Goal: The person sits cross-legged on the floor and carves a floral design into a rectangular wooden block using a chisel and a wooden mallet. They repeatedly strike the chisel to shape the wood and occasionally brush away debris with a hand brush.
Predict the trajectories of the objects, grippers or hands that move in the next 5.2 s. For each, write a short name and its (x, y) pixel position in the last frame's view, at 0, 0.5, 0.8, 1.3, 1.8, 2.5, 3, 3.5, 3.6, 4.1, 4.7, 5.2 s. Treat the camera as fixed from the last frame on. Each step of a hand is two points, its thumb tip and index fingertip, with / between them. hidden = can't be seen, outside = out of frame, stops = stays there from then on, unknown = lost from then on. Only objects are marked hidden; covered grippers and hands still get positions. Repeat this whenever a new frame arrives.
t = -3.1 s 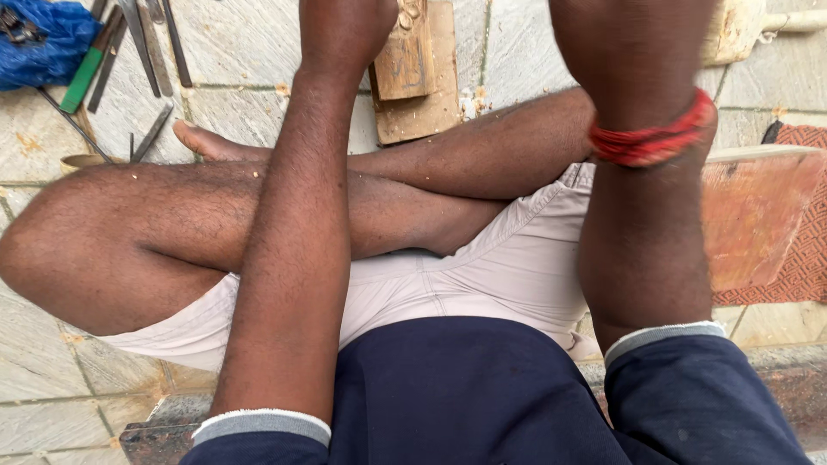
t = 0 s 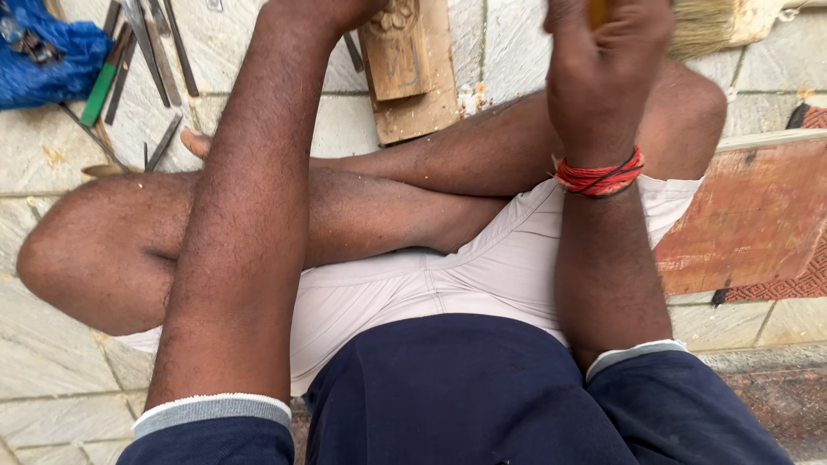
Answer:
thin metal carving chisel: hidden hidden hidden (324, 55) (321, 76) (328, 74) (332, 68) (337, 67) (339, 66) (337, 63) (342, 62) (345, 59)
wooden stick mallet: (597, 13) (587, 5) (599, 28) (623, 23) (340, 56) (236, 164) (261, 138) (203, 166) (211, 165) (207, 163) (208, 167) (274, 90)
right hand: outside/(550, 17) outside/(557, 11) outside outside/(581, 10) (431, 151)/(422, 106) (375, 209)/(332, 193) (378, 201)/(337, 182) (381, 214)/(341, 212) (385, 217)/(347, 220) (378, 206)/(346, 189) (382, 209)/(346, 197) (388, 198)/(365, 166)

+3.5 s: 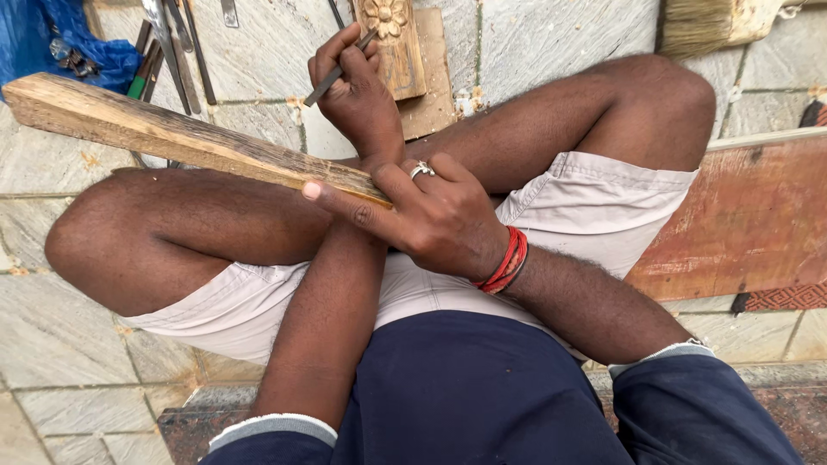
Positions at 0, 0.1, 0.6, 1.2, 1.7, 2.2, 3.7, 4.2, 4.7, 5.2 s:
thin metal carving chisel: (337, 71) (339, 70) (338, 68) (343, 67) (345, 64) (347, 57) (404, 93) (404, 87) stops
wooden stick mallet: (200, 139) (206, 137) (206, 140) (207, 143) (264, 77) (281, 64) (395, 243) (403, 227) stops
left hand: (348, 46)/(358, 31) (349, 48)/(361, 32) (349, 47)/(355, 32) (350, 45)/(357, 29) (354, 39)/(368, 22) (356, 40)/(365, 18) (405, 103)/(405, 98) (412, 96)/(409, 93) stops
right hand: (364, 193)/(320, 183) (368, 196)/(324, 190) (364, 188)/(329, 167) (368, 192)/(328, 173) (372, 181)/(344, 144) (386, 163)/(348, 130) (471, 173)/(479, 154) (463, 149)/(487, 130) stops

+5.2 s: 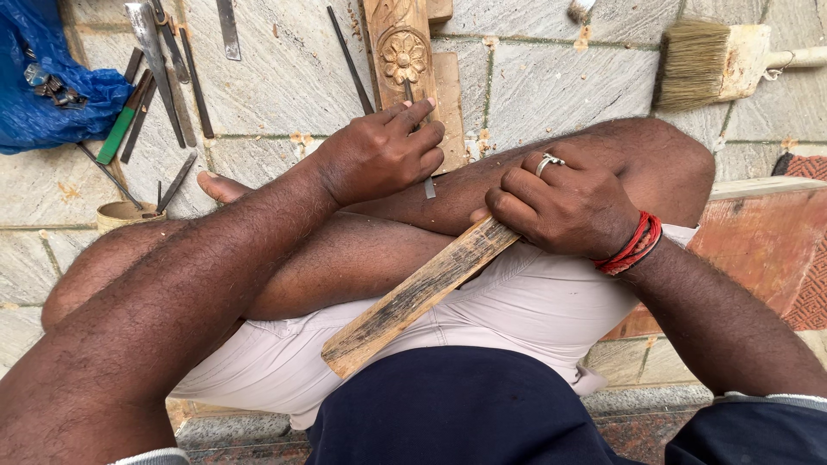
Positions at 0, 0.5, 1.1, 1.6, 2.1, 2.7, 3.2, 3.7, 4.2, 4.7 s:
wooden block with carved flower: (402, 46) (402, 46) (402, 46) (402, 46) (402, 46) (402, 46) (402, 46) (402, 72) (428, 64) (444, 83)
flat wooden base board: (448, 98) (448, 98) (448, 98) (448, 98) (448, 98) (448, 98) (448, 98) (441, 83) (500, 42) (497, 37)
thin metal carving chisel: (419, 138) (417, 136) (419, 136) (416, 134) (413, 133) (415, 127) (377, 20) outside outside outside
wooden stick mallet: (424, 292) (422, 291) (427, 265) (408, 276) (379, 231) (384, 243) (676, 17) (748, 14) (744, 30) (688, 63)
left hand: (426, 148)/(422, 142) (424, 146)/(422, 141) (419, 135)/(418, 135) (418, 129)/(425, 126) (419, 133)/(423, 126) (418, 130)/(419, 124) (369, 12)/(381, 19) (378, 31)/(453, 21) (428, 119)/(384, 43) outside/(376, 2)
right hand: (486, 214)/(508, 199) (485, 213)/(508, 200) (501, 166)/(517, 157) (482, 181)/(503, 166) (481, 172)/(501, 166) (476, 168)/(500, 161) (646, 40)/(605, 49) (723, 41)/(664, 34) (745, 26)/(675, 19) (753, 18)/(687, 13)

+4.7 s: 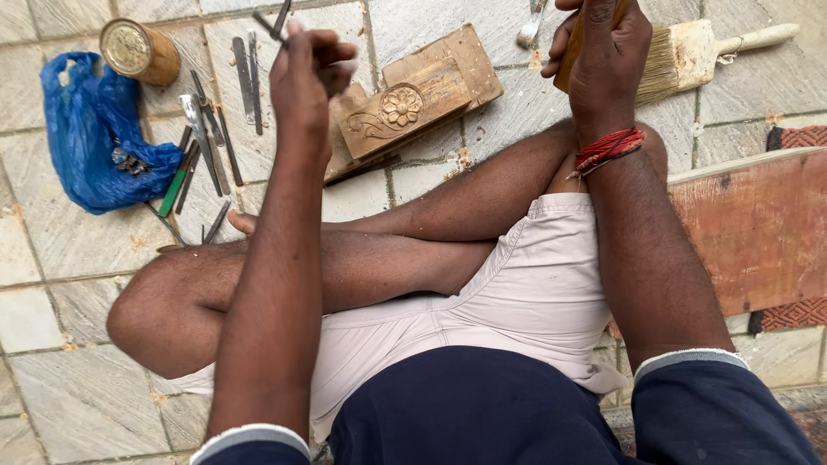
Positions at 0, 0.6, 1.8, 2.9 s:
thin metal carving chisel: (271, 28) (373, 57) hidden (378, 78)
wooden stick mallet: (576, 45) (548, 59) (520, 79) (546, 55)
left hand: (304, 39)/(334, 54) (373, 44)/(368, 36) unknown
right hand: outside/(568, 9) (562, 7)/(544, 29) (505, 32)/(499, 54) (509, 47)/(515, 49)

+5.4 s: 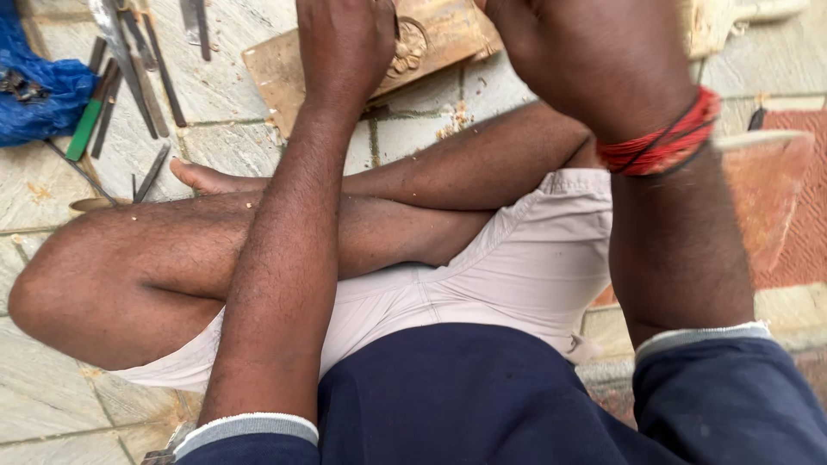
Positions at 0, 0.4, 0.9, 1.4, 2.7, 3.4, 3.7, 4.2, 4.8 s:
flat wooden base board: (275, 75) (275, 75) (275, 75) (275, 75) (275, 75) (275, 75) (275, 75) (275, 75) (445, 11)
thin metal carving chisel: hidden (392, 25) hidden hidden (340, 17) (363, 26) (366, 26) (290, 28) (207, 29)
wooden stick mallet: hidden hidden hidden hidden (576, 22) (398, 26) (435, 26) (582, 9) outside

